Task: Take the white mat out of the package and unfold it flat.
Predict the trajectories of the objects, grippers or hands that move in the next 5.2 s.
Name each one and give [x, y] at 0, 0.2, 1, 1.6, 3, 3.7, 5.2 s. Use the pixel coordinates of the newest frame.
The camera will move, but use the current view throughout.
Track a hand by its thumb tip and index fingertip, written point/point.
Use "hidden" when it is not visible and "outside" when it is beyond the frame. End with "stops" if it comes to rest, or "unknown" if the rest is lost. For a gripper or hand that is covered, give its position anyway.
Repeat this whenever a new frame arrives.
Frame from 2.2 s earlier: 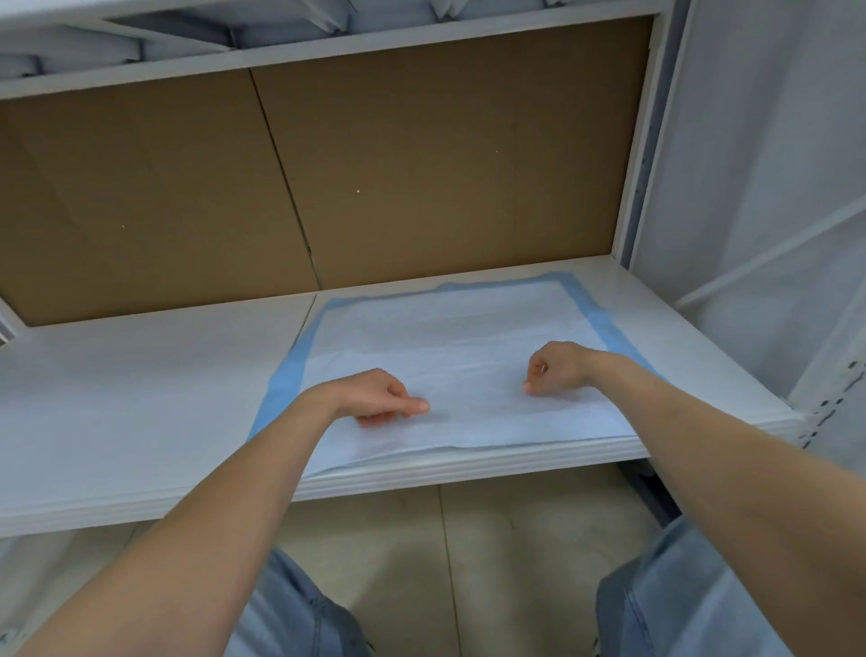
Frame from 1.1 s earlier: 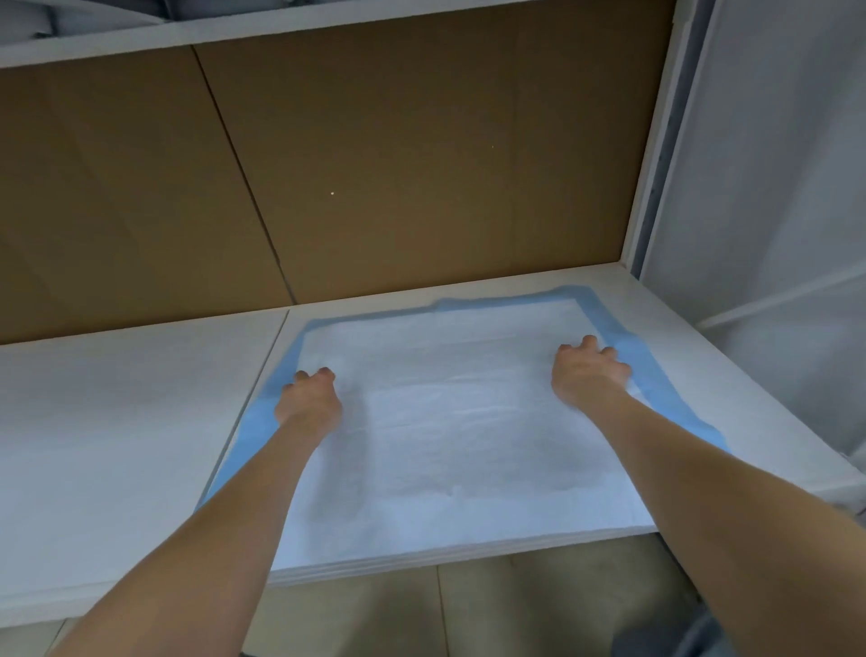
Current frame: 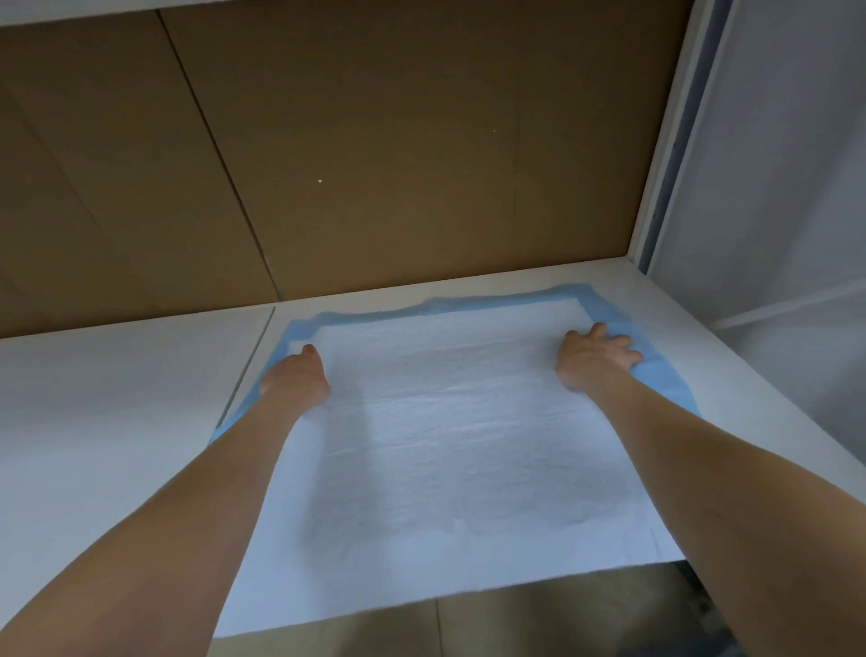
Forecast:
white mat with blue border: [453, 427] [451, 430] [446, 413] [444, 410] [442, 406] [449, 414] [467, 401]
left hand: [310, 382]/[305, 356] [307, 387]/[305, 363] [387, 327]/[384, 314] [371, 324]/[361, 324] [355, 298]/[355, 296] [362, 322]/[337, 334] [500, 301]/[490, 298]
right hand: [587, 372]/[583, 347] [590, 375]/[588, 348] [448, 319]/[452, 308] [418, 318]/[429, 307] [406, 313]/[424, 313] [415, 319]/[438, 316] [534, 293]/[557, 287]

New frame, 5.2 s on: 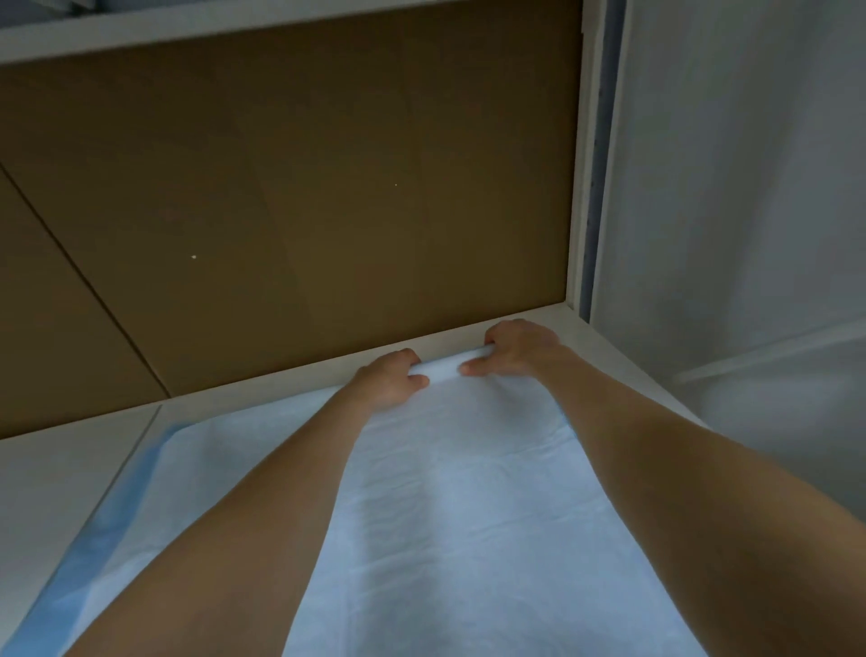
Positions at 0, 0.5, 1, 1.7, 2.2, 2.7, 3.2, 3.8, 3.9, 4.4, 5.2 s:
left hand: [423, 376]/[414, 371] [414, 378]/[407, 375] [419, 382]/[413, 378] [428, 381]/[421, 377] [431, 386]/[420, 373] [316, 407]/[313, 384] [203, 433]/[215, 427] [138, 425]/[140, 434] [141, 430]/[151, 438] [247, 421]/[248, 416] [166, 436]/[171, 431]
right hand: [458, 365]/[487, 351] [546, 308]/[551, 342] [554, 330]/[555, 342] [451, 348]/[491, 362] [465, 350]/[491, 351] [362, 395]/[374, 371] [298, 418]/[311, 396] [298, 407]/[309, 390] [298, 407]/[308, 390] [294, 410]/[304, 395] [307, 400]/[300, 395]

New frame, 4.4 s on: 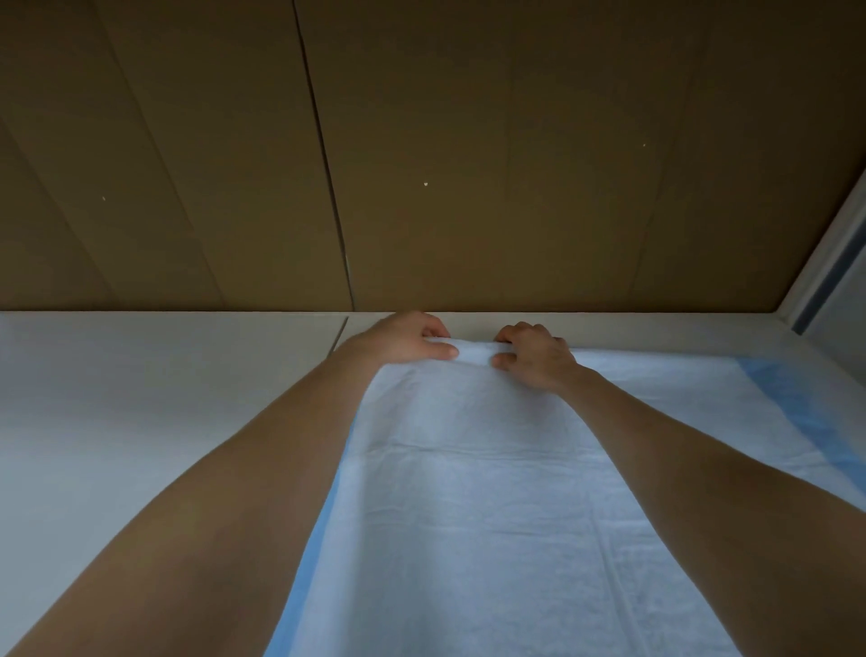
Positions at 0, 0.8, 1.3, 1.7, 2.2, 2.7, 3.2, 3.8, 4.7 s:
white mat with blue border: [571, 481] [561, 473] [555, 473] [552, 472] [561, 480] [562, 478] [582, 479] [583, 485] [632, 500]
left hand: [455, 351]/[451, 346] [367, 345]/[365, 342] [474, 373]/[476, 341] [469, 375]/[460, 338] [431, 379]/[406, 359] [421, 376]/[399, 368] [421, 363]/[418, 362] [401, 383]/[396, 362] [413, 492]/[371, 464]
right hand: [493, 352]/[496, 341] [498, 346]/[487, 340] [540, 353]/[543, 332] [583, 364]/[601, 333] [498, 384]/[517, 349] [491, 392]/[510, 366] [492, 382]/[512, 350] [490, 392]/[515, 364] [524, 487]/[547, 445]

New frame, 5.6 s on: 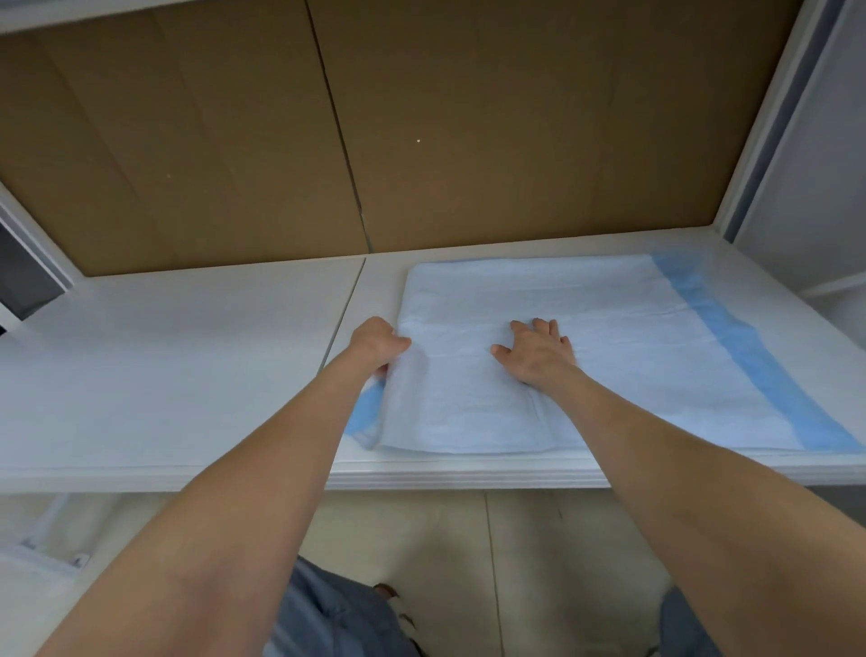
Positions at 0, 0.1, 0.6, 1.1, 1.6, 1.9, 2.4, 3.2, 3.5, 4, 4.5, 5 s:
left hand: [408, 341]/[398, 351] [404, 344]/[385, 354] [417, 419]/[391, 415] [401, 375]/[404, 384] [429, 377]/[409, 392] [439, 376]/[434, 380] [432, 416]/[407, 401] [409, 419]/[414, 396] [384, 393]/[408, 375] [376, 407]/[403, 384] [381, 417]/[394, 397] [609, 405]/[607, 398]
right hand: [496, 343]/[516, 323] [498, 348]/[520, 327] [525, 385]/[549, 363] [529, 363]/[548, 350] [529, 360]/[544, 354] [527, 355]/[541, 352] [518, 381]/[535, 363] [538, 407]/[535, 394] [560, 395]/[542, 384] [555, 404]/[535, 388] [560, 420]/[539, 397] [663, 412]/[645, 394]

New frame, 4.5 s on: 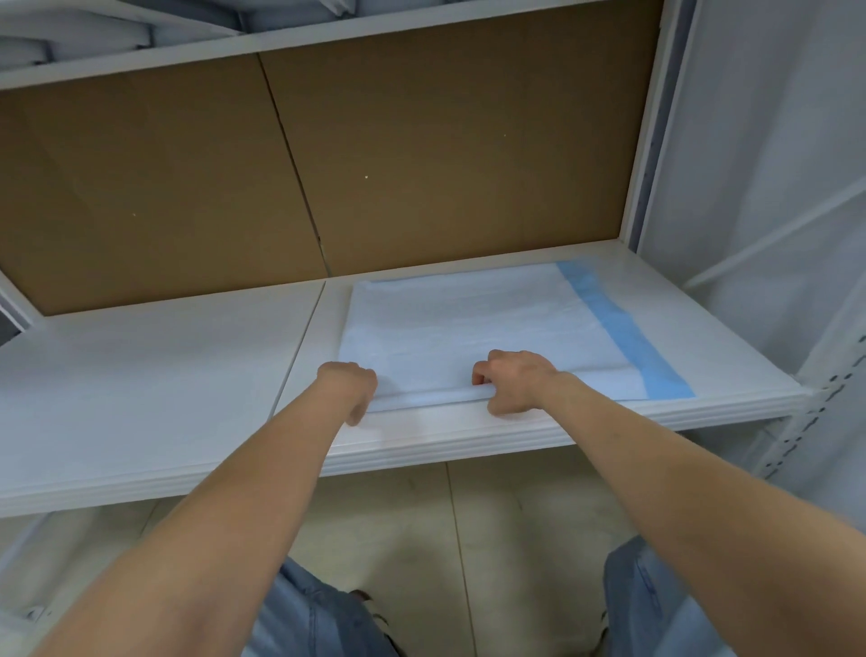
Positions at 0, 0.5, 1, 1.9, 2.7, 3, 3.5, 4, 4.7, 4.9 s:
white mat with blue border: [487, 335] [485, 340] [487, 336] [481, 336] [482, 336] [481, 337] [478, 337] [478, 337] [473, 339] [468, 340]
left hand: [343, 407]/[354, 391] [531, 379]/[531, 376] [517, 370]/[523, 365] [595, 368]/[585, 361] [600, 371]/[598, 359] [601, 348]/[602, 350] [609, 372]/[605, 358] [613, 359]/[619, 351] [364, 316]/[354, 310] [351, 322]/[345, 323]
right hand: [493, 395]/[476, 380] [572, 381]/[560, 370] [584, 370]/[569, 359] [621, 370]/[604, 359] [633, 367]/[616, 358] [666, 333]/[654, 327] [619, 353]/[641, 344] [642, 336]/[647, 337] [560, 302]/[572, 291] [576, 301]/[589, 289]

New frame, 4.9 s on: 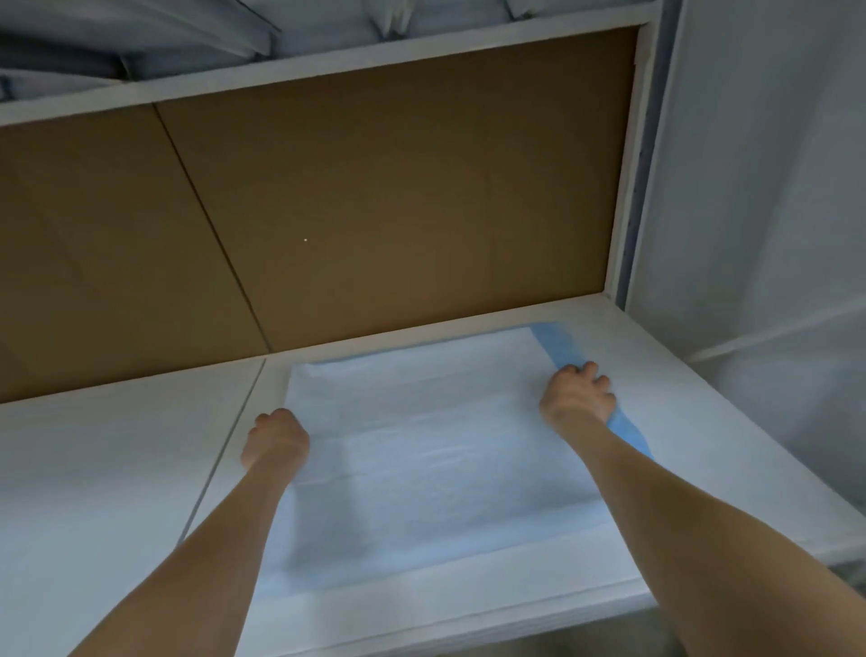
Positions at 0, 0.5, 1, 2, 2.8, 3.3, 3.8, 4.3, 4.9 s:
white mat with blue border: [433, 444] [433, 447] [431, 447] [454, 439] [469, 437] [442, 448] [433, 449] stops
left hand: [282, 429]/[278, 428] [280, 423]/[275, 420] [287, 418]/[275, 428] [339, 418]/[325, 421] [317, 421]/[320, 397] [351, 407]/[333, 402] [439, 393]/[433, 374] [433, 384]/[426, 359] [455, 401]/[441, 377]
right hand: [563, 388]/[577, 369] [576, 383]/[584, 368] [582, 380]/[595, 368] [528, 386]/[544, 378] [543, 384]/[553, 366] [546, 380]/[550, 355] [565, 364]/[576, 346] [567, 352]/[575, 341] [504, 375]/[505, 354]

